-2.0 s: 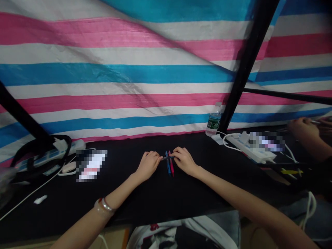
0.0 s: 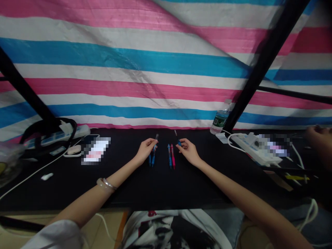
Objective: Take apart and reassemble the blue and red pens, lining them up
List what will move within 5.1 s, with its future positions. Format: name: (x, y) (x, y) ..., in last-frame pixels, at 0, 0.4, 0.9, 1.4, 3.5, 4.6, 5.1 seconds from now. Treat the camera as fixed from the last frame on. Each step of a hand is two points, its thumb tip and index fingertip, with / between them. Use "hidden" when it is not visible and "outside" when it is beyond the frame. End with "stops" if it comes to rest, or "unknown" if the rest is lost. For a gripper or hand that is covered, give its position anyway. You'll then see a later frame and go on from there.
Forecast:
blue pen: (156, 141) (160, 141) (164, 144) (167, 145) (165, 146) stops
left hand: (158, 141)/(158, 143) (162, 145)/(162, 145) (161, 148)/(161, 147) (161, 148)/(161, 147) (162, 148)/(160, 149) (159, 147)/(158, 149) (163, 151)/(160, 151)
right hand: (177, 146)/(178, 143) (179, 146)/(178, 144) (181, 146)/(178, 144) (183, 145)/(180, 143) (179, 143)/(179, 149) (178, 143)/(181, 155) (179, 145)/(179, 150)

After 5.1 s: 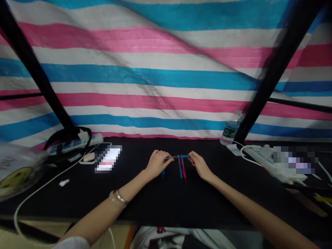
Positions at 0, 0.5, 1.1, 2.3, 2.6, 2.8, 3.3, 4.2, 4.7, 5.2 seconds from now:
blue pen: (176, 157) (177, 157) (170, 155) (168, 161) (168, 161) (167, 159) (168, 159) (169, 160) (171, 159) (176, 155)
left hand: (174, 160)/(171, 160) (174, 161)/(172, 160) (167, 146)/(169, 148) (167, 146)/(164, 144) (166, 145)/(162, 144) (165, 145)/(161, 144) (163, 145)/(159, 145) (167, 147)/(162, 146) (169, 148)/(163, 145) (171, 154)/(171, 142)
right hand: (191, 154)/(190, 160) (190, 153)/(193, 163) (185, 159)/(190, 168) (186, 161)/(190, 168) (186, 162)/(190, 168) (186, 161)/(189, 168) (186, 162)/(189, 168) (186, 160)/(190, 167) (180, 171)/(187, 174) (180, 168)/(185, 175)

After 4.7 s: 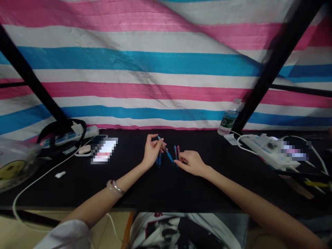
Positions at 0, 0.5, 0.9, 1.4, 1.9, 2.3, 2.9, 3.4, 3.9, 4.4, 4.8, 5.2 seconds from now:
blue pen: (166, 150) (171, 147) (171, 149) (172, 155) (172, 156) stops
left hand: (164, 139)/(158, 137) (167, 145)/(166, 134) (171, 153)/(175, 152) (169, 158)/(174, 159) (169, 159)/(175, 159) (171, 160)/(176, 160) (171, 160)/(177, 159) (169, 159)/(176, 159) (168, 158)/(176, 159) (169, 158)/(176, 158) (163, 149)/(164, 148) (164, 150)/(159, 153)
right hand: (175, 162)/(183, 165) (176, 159)/(181, 165) (176, 161)/(182, 166) (181, 154)/(179, 149) stops

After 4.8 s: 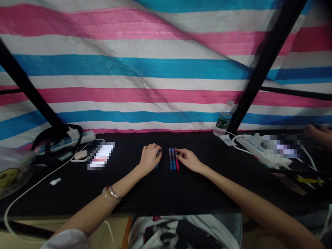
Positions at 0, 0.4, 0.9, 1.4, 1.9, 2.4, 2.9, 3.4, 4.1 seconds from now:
blue pen: hidden hidden hidden (166, 147) (165, 153) (168, 154) (168, 149) stops
left hand: (161, 152)/(162, 151) (161, 153)/(157, 156) (164, 156)/(158, 159) (166, 150)/(165, 151) (168, 155)/(169, 152) (169, 156)/(172, 153) (168, 152)/(169, 149) (166, 149)/(165, 147) (163, 147)/(163, 149)
right hand: (178, 156)/(174, 151) (178, 156)/(175, 151) (178, 155)/(174, 150) (178, 155)/(174, 150) (179, 154)/(176, 148) (180, 151)/(175, 148) (181, 149)/(177, 145) (183, 148)/(180, 144) (181, 149)/(178, 146)

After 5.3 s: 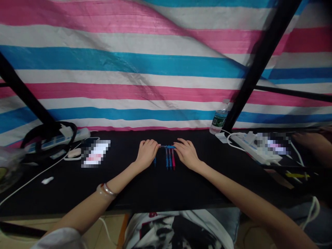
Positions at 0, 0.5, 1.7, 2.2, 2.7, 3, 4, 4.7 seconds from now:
left hand: (160, 145)/(158, 148) (161, 146)/(158, 150) (164, 151)/(163, 150) (165, 152)/(165, 151) (166, 151)/(164, 153) (167, 152)/(164, 156) (167, 152)/(162, 158) (159, 143)/(158, 153)

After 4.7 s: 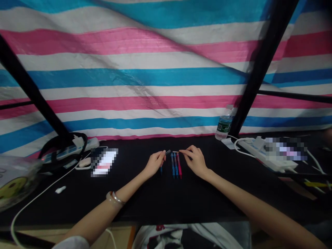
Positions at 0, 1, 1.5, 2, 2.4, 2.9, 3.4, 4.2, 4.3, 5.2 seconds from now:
blue pen: (167, 153) (158, 149) (161, 151) (169, 155) (170, 156) (171, 156) (172, 158) stops
left hand: (165, 151)/(165, 160) (159, 148)/(159, 152) (162, 148)/(162, 153) (168, 156)/(166, 156) (170, 158)/(167, 158) (170, 159)/(169, 158) (171, 160)/(170, 160) stops
right hand: (186, 153)/(180, 150) (189, 148)/(186, 147) (188, 148)/(188, 151) (184, 153)/(184, 156) stops

